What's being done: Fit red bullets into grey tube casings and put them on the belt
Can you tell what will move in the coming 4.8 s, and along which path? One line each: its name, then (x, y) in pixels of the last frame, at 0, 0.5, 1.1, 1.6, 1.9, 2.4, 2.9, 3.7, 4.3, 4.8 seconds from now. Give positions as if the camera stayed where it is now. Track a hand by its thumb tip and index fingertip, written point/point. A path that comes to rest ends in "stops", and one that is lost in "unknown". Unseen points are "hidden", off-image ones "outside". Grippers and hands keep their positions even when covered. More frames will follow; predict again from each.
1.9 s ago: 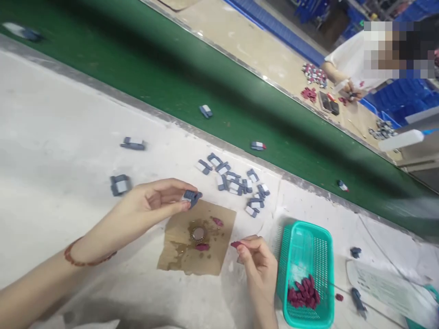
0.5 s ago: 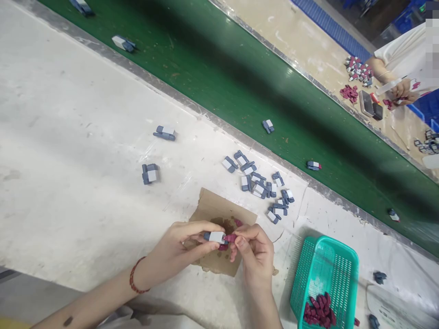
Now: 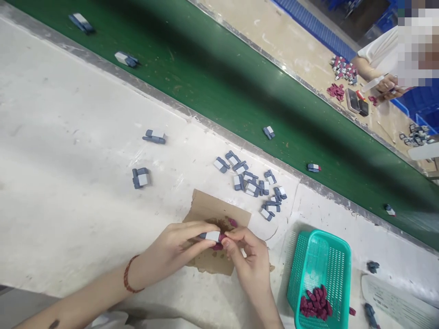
grey tube casing: (211, 236) (241, 213) (271, 180) (291, 158) stops
grey tube casing: (269, 133) (269, 133) (269, 133) (303, 161) (293, 175) (213, 222) (189, 220) (186, 224) (197, 236) (200, 239)
red bullet: (222, 238) (252, 218) (279, 184) (298, 161) stops
red bullet: hidden hidden hidden hidden (334, 316) (263, 254) (241, 233) (206, 233) (212, 236) (210, 240)
left hand: (214, 239)/(224, 237) (243, 215)/(243, 212) (273, 141)/(271, 136) (301, 163)/(304, 163) (293, 176)/(295, 178) (222, 223)/(217, 225) (195, 217)/(196, 207) (194, 230)/(194, 218) (207, 243)/(200, 235) (211, 246)/(205, 239)
right hand: (225, 237)/(223, 244) (276, 255)/(265, 246) (304, 298)/(296, 299) (308, 301)/(301, 306) (331, 306)/(322, 310) (269, 240)/(263, 251) (243, 234)/(242, 234) (214, 229)/(211, 246) (225, 225)/(227, 244) (216, 233)/(216, 246)

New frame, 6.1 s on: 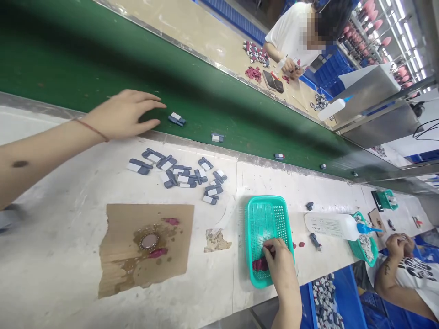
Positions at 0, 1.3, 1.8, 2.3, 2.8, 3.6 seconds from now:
grey tube casing: (177, 119) (136, 211) (140, 226) (150, 234) (155, 178) (176, 125)
grey tube casing: (217, 138) (217, 138) (217, 138) (217, 138) (217, 138) (277, 151)
red bullet: hidden (62, 226) (74, 203) (71, 210) (122, 162) (104, 91)
left hand: (162, 119)/(165, 107) (110, 207)/(120, 198) (125, 224)/(126, 217) (148, 236)/(144, 228) (157, 178)/(160, 170) (108, 97)/(120, 90)
right hand: (267, 247)/(262, 249) (137, 230)/(144, 244) (161, 206)/(165, 221) (152, 214)/(160, 229) (233, 190)/(231, 189) (272, 150)/(271, 146)

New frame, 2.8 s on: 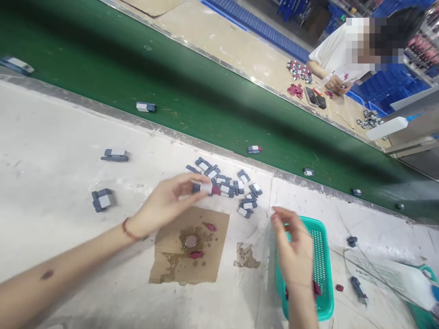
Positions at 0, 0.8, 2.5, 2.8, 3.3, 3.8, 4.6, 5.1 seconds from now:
grey tube casing: (202, 187) (353, 194) stops
grey tube casing: (145, 107) (177, 114) (152, 254) (179, 264) (179, 267) (161, 162) (163, 165) (164, 166)
grey tube casing: (17, 65) (17, 65) (17, 65) (17, 65) (17, 65) (17, 65) (161, 147) (121, 198)
red bullet: (215, 190) (215, 135) stops
red bullet: hidden hidden (246, 252) (198, 267) (190, 257) (230, 239) (172, 239) (172, 239)
left hand: (210, 192)/(212, 183) (179, 118)/(187, 112) (187, 250)/(195, 242) (209, 258)/(207, 267) (201, 248)/(203, 265) (175, 162)/(179, 163) (179, 153)/(170, 149) (165, 198)/(176, 189)
right hand: (274, 213)/(270, 210) (311, 173)/(310, 167) (263, 249)/(260, 247) (215, 247)/(218, 261) (204, 256)/(203, 252) (242, 235)/(238, 242) (188, 237)/(184, 251) (191, 235)/(186, 251)

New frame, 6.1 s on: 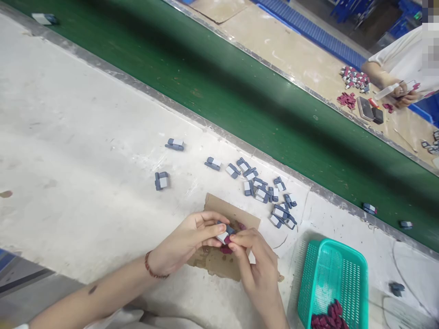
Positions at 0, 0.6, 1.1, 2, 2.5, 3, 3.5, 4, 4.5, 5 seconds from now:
grey tube casing: (224, 234) (234, 239) (260, 147) (288, 155) stops
grey tube casing: (250, 174) (250, 174) (250, 174) (246, 186) (232, 184) (212, 208) (201, 223) (203, 224) (199, 227) (205, 233)
red bullet: (228, 240) (241, 244) (269, 151) (292, 157) stops
red bullet: hidden hidden hidden (363, 315) (278, 272) (235, 244) (226, 232) (224, 233) (211, 233) (213, 231)
left hand: (233, 226)/(228, 223) (236, 249)/(239, 235) (260, 145)/(247, 137) (252, 196)/(254, 186) (243, 191)/(245, 189) (222, 215)/(221, 206) (209, 228)/(207, 218) (209, 226)/(209, 217) (209, 231)/(203, 225) (209, 238)/(214, 231)
right hand: (234, 243)/(226, 246) (237, 245)/(232, 248) (329, 314)/(322, 303) (333, 302)/(330, 293) (262, 261)/(258, 260) (239, 240)/(236, 239) (239, 237)/(234, 234) (235, 237)/(231, 234) (224, 238)/(217, 242) (230, 232)/(226, 241)

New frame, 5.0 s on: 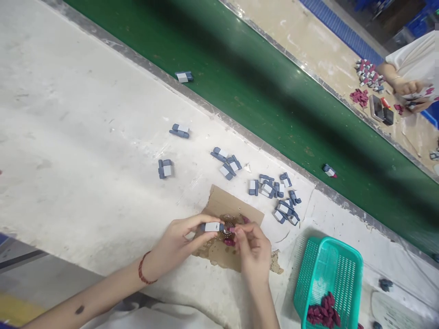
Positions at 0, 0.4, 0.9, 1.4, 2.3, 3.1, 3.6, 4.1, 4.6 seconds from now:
grey tube casing: (213, 227) (214, 233) (216, 237) (253, 245) (394, 205) stops
grey tube casing: (184, 77) (184, 77) (184, 77) (184, 77) (251, 128) (249, 183) (216, 210) (223, 230) (227, 242)
red bullet: (231, 229) (229, 233) (227, 239) (273, 254) (320, 153) stops
red bullet: hidden hidden hidden hidden (339, 309) (275, 252) (234, 228) (248, 236) (238, 243)
left hand: (216, 231)/(220, 224) (218, 238)/(223, 230) (218, 240)/(228, 235) (250, 246)/(255, 245) (261, 134)/(255, 120) (247, 184)/(246, 176) (219, 215)/(221, 202) (221, 234)/(225, 236) (226, 242)/(227, 252)
right hand: (237, 226)/(232, 234) (235, 227)/(231, 237) (230, 234)/(225, 244) (269, 253)/(255, 244) (313, 299)/(312, 303) (267, 254)/(266, 255) (237, 237)/(224, 236) (245, 238)/(246, 240) (236, 244)/(236, 246)

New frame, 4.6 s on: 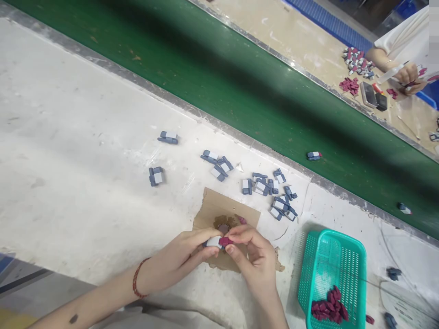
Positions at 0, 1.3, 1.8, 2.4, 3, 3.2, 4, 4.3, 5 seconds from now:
grey tube casing: (213, 241) (255, 118) stops
grey tube casing: (168, 138) hidden (162, 146) (176, 191) (208, 228) (208, 230) (213, 240) (209, 240) (214, 248)
red bullet: (225, 241) (264, 121) stops
red bullet: hidden hidden hidden (284, 250) (234, 237) (222, 232) (227, 238) (219, 240) (223, 249)
left hand: (218, 243)/(221, 253) (239, 131)/(241, 116) (163, 151)/(168, 141) (184, 192)/(183, 182) (208, 232)/(207, 221) (209, 235)/(206, 227) (210, 242)/(223, 237) (210, 242)/(223, 238) (217, 254)/(227, 257)
right hand: (228, 243)/(228, 245) (320, 299)/(314, 282) unknown

